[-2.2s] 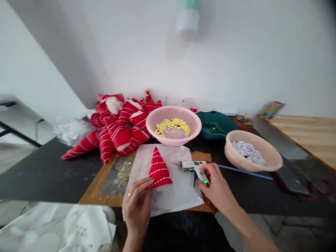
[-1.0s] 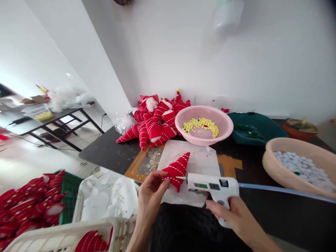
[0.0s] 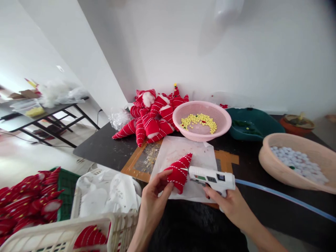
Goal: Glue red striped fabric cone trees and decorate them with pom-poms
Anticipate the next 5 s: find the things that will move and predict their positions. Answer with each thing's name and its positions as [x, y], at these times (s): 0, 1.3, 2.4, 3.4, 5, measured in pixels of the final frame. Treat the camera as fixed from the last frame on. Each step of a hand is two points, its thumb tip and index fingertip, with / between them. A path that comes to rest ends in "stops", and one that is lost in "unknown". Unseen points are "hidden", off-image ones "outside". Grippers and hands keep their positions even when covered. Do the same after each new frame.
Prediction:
red striped fabric cone: [178, 172] [183, 171] [182, 171] [182, 171] [186, 166]
white hot glue gun: [215, 181] [211, 182] [220, 174] [210, 177] hidden
left hand: [172, 181]/[171, 171] [168, 185]/[178, 167] [166, 184]/[177, 168] [168, 186]/[178, 174] [286, 215]/[284, 216]
right hand: [205, 187]/[202, 185] [204, 187]/[198, 177] [210, 178]/[208, 182] [203, 181]/[199, 170] unknown

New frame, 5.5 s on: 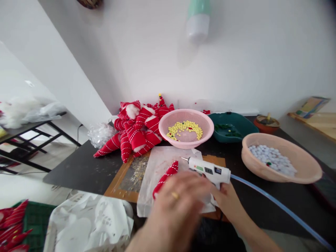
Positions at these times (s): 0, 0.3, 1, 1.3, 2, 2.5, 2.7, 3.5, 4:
red striped fabric cone: [166, 178] [170, 185] stops
white hot glue gun: hidden [204, 175] [198, 176] [198, 176] [198, 177] [203, 171] [198, 172] [197, 173] [205, 169]
left hand: [201, 208]/[212, 191] [160, 177]/[164, 167] [163, 178]/[169, 166] [164, 178]/[170, 164] [163, 177]/[169, 165] [162, 176]/[169, 166] [162, 176]/[169, 166] [161, 175]/[168, 165] [164, 169]/[171, 161]

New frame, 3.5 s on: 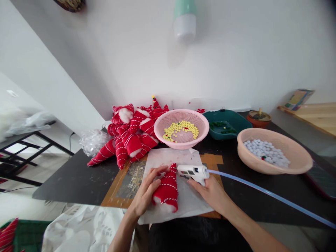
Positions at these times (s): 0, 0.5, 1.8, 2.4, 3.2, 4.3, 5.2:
red striped fabric cone: [167, 189] [167, 188] [167, 188] [167, 189] [167, 189] [168, 194] [136, 177]
white hot glue gun: [195, 173] [203, 169] [193, 165] [192, 165] [210, 164] [217, 169] [214, 168]
left hand: [159, 178]/[166, 168] [162, 173]/[169, 163] [166, 169]/[169, 160] [166, 169]/[169, 160] [165, 168]/[168, 161] [146, 199]/[147, 183] [144, 182]/[140, 178]
right hand: [190, 179]/[187, 171] [194, 173]/[195, 179] [188, 171]/[185, 165] [188, 172]/[184, 164] [200, 168]/[200, 171] [206, 170]/[206, 176] [204, 169]/[203, 176]

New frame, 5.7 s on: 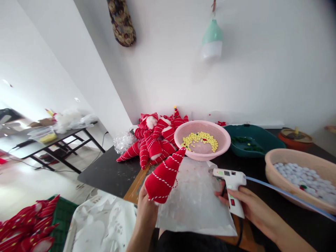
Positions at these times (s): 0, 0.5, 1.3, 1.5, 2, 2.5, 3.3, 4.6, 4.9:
red striped fabric cone: [164, 177] [173, 184] [182, 188] [182, 191] [177, 189] [182, 188] [177, 186] [189, 201] [189, 194]
white hot glue gun: [232, 182] [237, 188] [241, 187] stops
left hand: [162, 181]/[159, 171] [161, 183]/[160, 179] [169, 196]/[177, 190] [164, 194]/[171, 185] [169, 185]/[168, 180] [161, 177]/[169, 175] [178, 181]/[179, 175] [189, 208]/[189, 183] [184, 193]/[181, 187]
right hand: [226, 188]/[223, 183] [238, 192]/[248, 209] [189, 196]/[187, 198] [191, 204]/[189, 207] [204, 182]/[199, 156] [192, 184]/[190, 179] [186, 191]/[184, 193] [197, 209]/[191, 196] [200, 199]/[192, 191]

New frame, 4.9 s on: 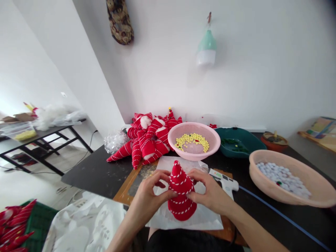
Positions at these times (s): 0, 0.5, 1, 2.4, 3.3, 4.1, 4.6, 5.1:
red striped fabric cone: [181, 192] [182, 187] [180, 190] [180, 184] [180, 189] [179, 193] [176, 193] [185, 198]
left hand: [176, 191]/[174, 185] [177, 189]/[173, 190] [178, 185]/[175, 173] [158, 185]/[153, 195] [177, 189]/[176, 162] [179, 189]/[174, 167] [175, 186]/[171, 168] [155, 173]/[157, 163]
right hand: [191, 196]/[183, 188] [190, 192]/[187, 187] [185, 184]/[182, 176] [192, 183]/[189, 177] [189, 189]/[185, 178] [189, 184]/[191, 185] [191, 179]/[189, 177] [197, 169]/[195, 166]

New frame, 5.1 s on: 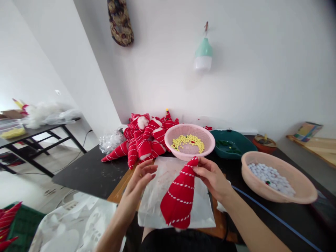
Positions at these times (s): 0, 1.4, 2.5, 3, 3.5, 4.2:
red striped fabric cone: [180, 196] [159, 184] [167, 194] stops
white hot glue gun: [223, 195] [221, 185] [217, 198] [193, 171] [194, 167] [195, 166]
left hand: [151, 172]/[153, 162] [162, 188]/[151, 171] [165, 203]/[167, 192] [164, 204]/[168, 191] [164, 196]/[167, 184] [163, 176]/[165, 170]
right hand: [192, 168]/[190, 165] [226, 192]/[233, 195] [203, 218]/[204, 211] [180, 187]/[184, 187] [181, 183]/[185, 182] [183, 181]/[187, 180]

